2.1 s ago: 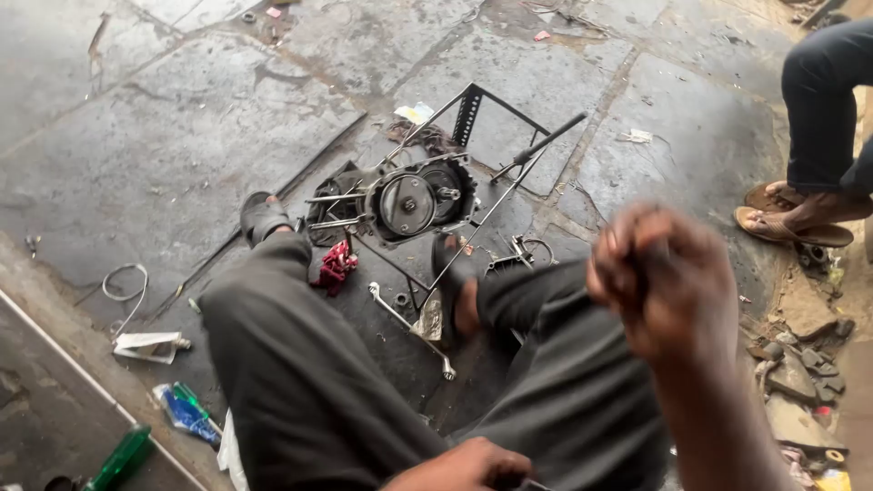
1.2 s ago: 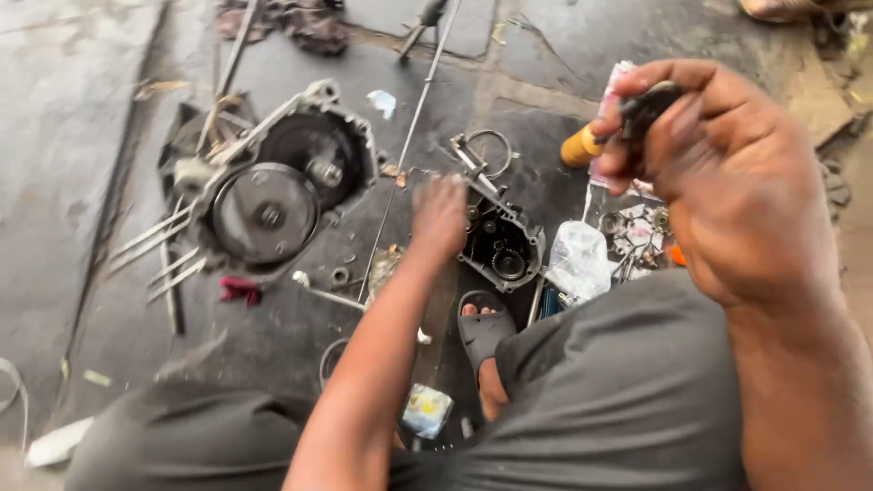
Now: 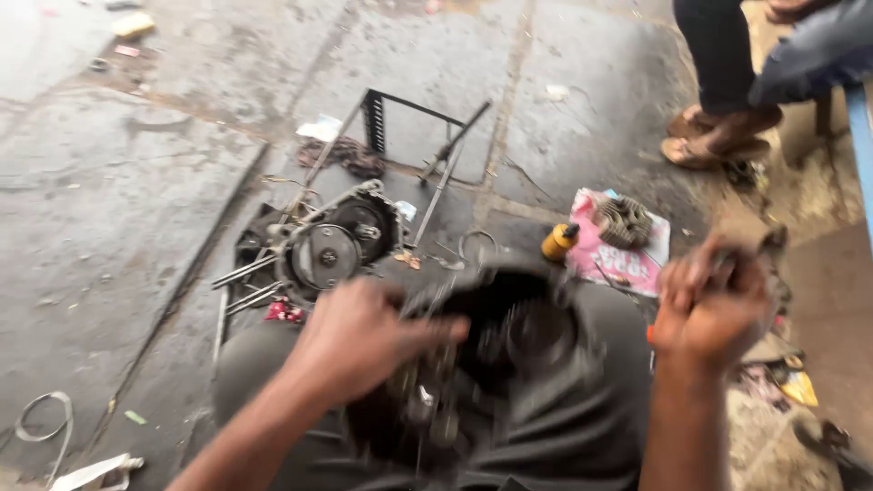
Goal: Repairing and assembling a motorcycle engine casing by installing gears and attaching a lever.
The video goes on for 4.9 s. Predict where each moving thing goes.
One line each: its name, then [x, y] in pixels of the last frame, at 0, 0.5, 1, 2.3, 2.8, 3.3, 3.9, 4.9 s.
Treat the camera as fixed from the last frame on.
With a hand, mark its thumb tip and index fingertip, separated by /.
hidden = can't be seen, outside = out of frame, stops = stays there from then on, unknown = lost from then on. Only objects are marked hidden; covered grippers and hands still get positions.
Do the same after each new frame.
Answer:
grey engine casing cover with gears and lever: [471, 368] [502, 433] [482, 416] [515, 429] stops
small dark grey piece: [723, 269] [624, 301] [673, 363] hidden [584, 336] [553, 308] [504, 303] [401, 282]
left hand: [460, 334]/[414, 314] [497, 439]/[425, 429] [459, 387]/[442, 403] [539, 401]/[491, 346] [511, 351]/[512, 337] [467, 334]/[466, 315] [448, 315]/[446, 297] [388, 268]/[417, 291]
right hand: [709, 263]/[714, 253] [661, 298]/[631, 283] [682, 352]/[656, 369] [617, 364]/[595, 376] [610, 322]/[571, 345] [549, 291]/[549, 299] [490, 304]/[485, 290] [484, 308]/[456, 285]

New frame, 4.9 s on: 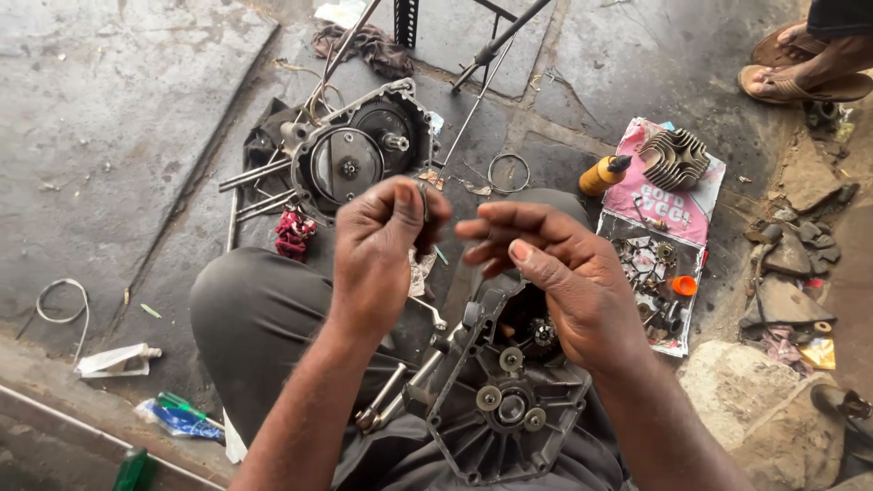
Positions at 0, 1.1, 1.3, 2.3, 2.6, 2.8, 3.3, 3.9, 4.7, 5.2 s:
grey engine casing cover with gears and lever: [510, 379] [510, 379] [510, 379] [510, 379] [510, 379] [510, 379] [510, 379] [510, 379] [510, 379] [528, 367]
small dark grey piece: [421, 203] hidden hidden [463, 240] [442, 239] [420, 245] [460, 246] hidden hidden [348, 238]
left hand: [408, 185]/[438, 217] [434, 214]/[450, 205] [449, 236]/[462, 245] [453, 224]/[468, 244] [448, 239]/[449, 217] [419, 241]/[434, 254] [448, 248]/[463, 227] [437, 313]/[454, 311] [429, 279]/[436, 331] [360, 237]/[380, 261]
right hand: [518, 246]/[485, 215] [603, 255]/[587, 225] [653, 294]/[643, 275] [794, 429]/[790, 370] [734, 355]/[737, 310] [714, 345]/[718, 315] [639, 315]/[667, 275] [617, 309]/[638, 269] [609, 340]/[617, 312] [535, 414]/[546, 385]

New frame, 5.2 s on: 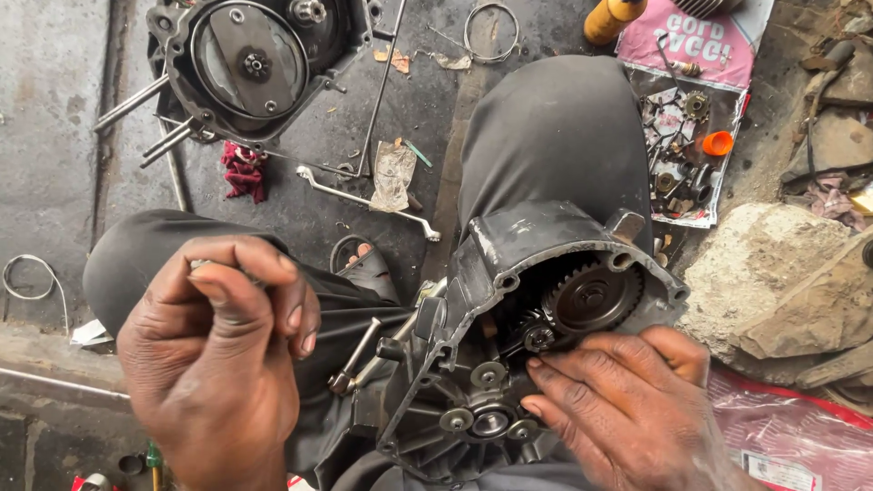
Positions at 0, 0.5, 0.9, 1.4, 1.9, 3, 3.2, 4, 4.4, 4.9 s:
small dark grey piece: [202, 269] [272, 250] [358, 335] [425, 401] [468, 445] [436, 413] [409, 430] hidden hidden [454, 286]
left hand: [213, 270]/[276, 279] [258, 252]/[288, 200] [274, 358]/[287, 369] [299, 377]/[335, 321] [440, 485]/[476, 474] [391, 416]/[440, 362] [419, 430]/[430, 395] [334, 383]/[372, 280] [246, 437]/[313, 301] [307, 397]/[344, 354]
right hand: [531, 410]/[544, 373] [531, 409]/[531, 375] [555, 430]/[555, 408] [543, 462]/[554, 459] outside/[551, 455] [535, 487]/[536, 429] [525, 480]/[527, 425] [382, 417]/[347, 371] [433, 363]/[396, 371] [544, 196]/[442, 242]

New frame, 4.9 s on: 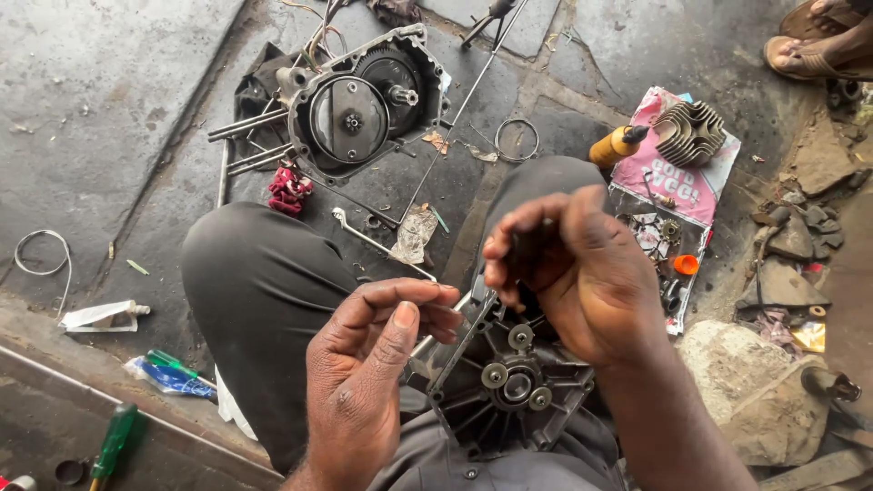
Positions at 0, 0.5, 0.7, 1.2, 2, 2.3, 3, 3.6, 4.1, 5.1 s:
small dark grey piece: [525, 250] hidden hidden hidden hidden [546, 197] [526, 215] [511, 228] [524, 236] [518, 296]
left hand: [407, 310]/[433, 290] [421, 327]/[437, 300] [403, 324]/[417, 297] [377, 315]/[386, 291] [426, 342]/[437, 321] [426, 334]/[437, 312] [449, 354]/[455, 338] [503, 295]/[506, 258] [505, 277]/[496, 234] [507, 280]/[516, 263]
right hand: [597, 195]/[521, 221] [585, 247]/[576, 275] [603, 217]/[600, 242] [607, 202]/[553, 228] [618, 200]/[604, 237] [577, 184]/[537, 167] [587, 174]/[547, 190] [546, 219]/[509, 190] [578, 220]/[512, 223] [509, 306]/[520, 264]

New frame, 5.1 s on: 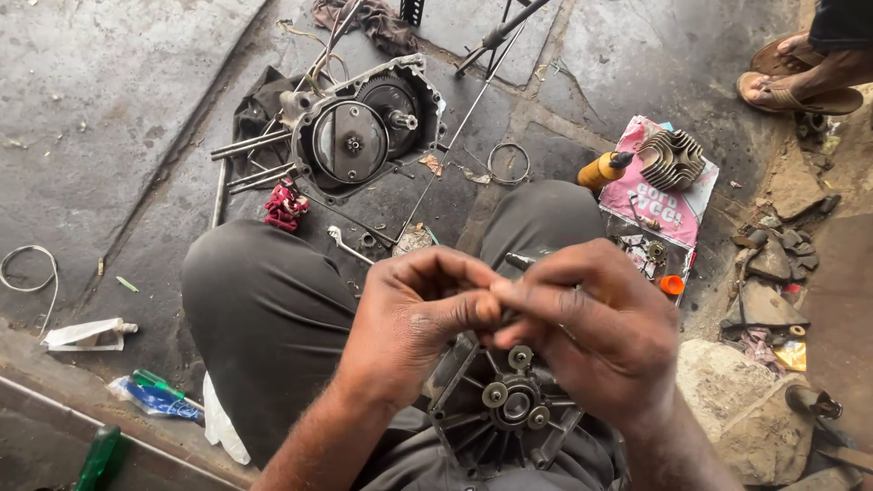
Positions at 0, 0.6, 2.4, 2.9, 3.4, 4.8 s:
grey engine casing cover with gears and lever: [518, 379] [518, 379] hidden hidden [608, 470] [587, 401]
small dark grey piece: [502, 314] [590, 355] [429, 343] [453, 389] hidden [453, 418]
left hand: [491, 298]/[499, 282] [595, 346]/[581, 309] [444, 344]/[429, 333] [473, 378]/[449, 385] [441, 424]/[439, 419] [472, 414]/[451, 401]
right hand: [493, 324]/[503, 283] [595, 390]/[596, 345] unknown

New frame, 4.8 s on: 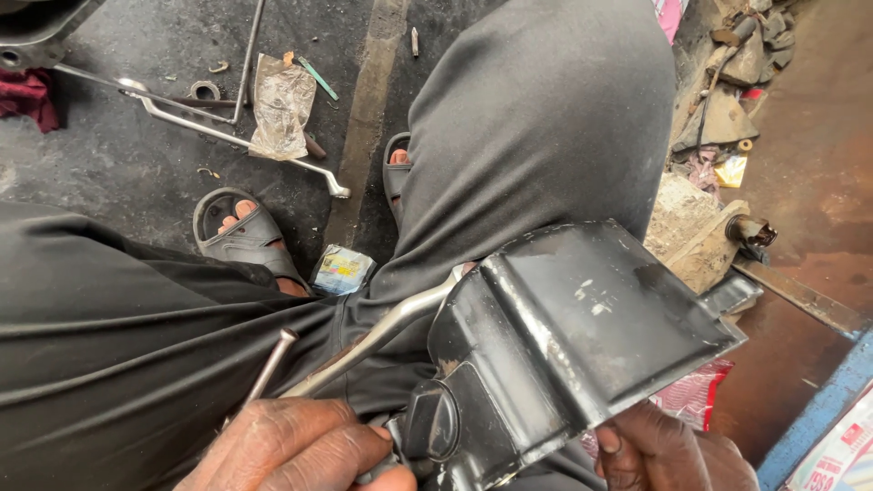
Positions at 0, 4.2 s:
grey engine casing cover with gears and lever: [559, 361] [499, 356]
left hand: [409, 453]/[375, 436] outside
right hand: [612, 417]/[624, 402] [595, 429]/[585, 410]

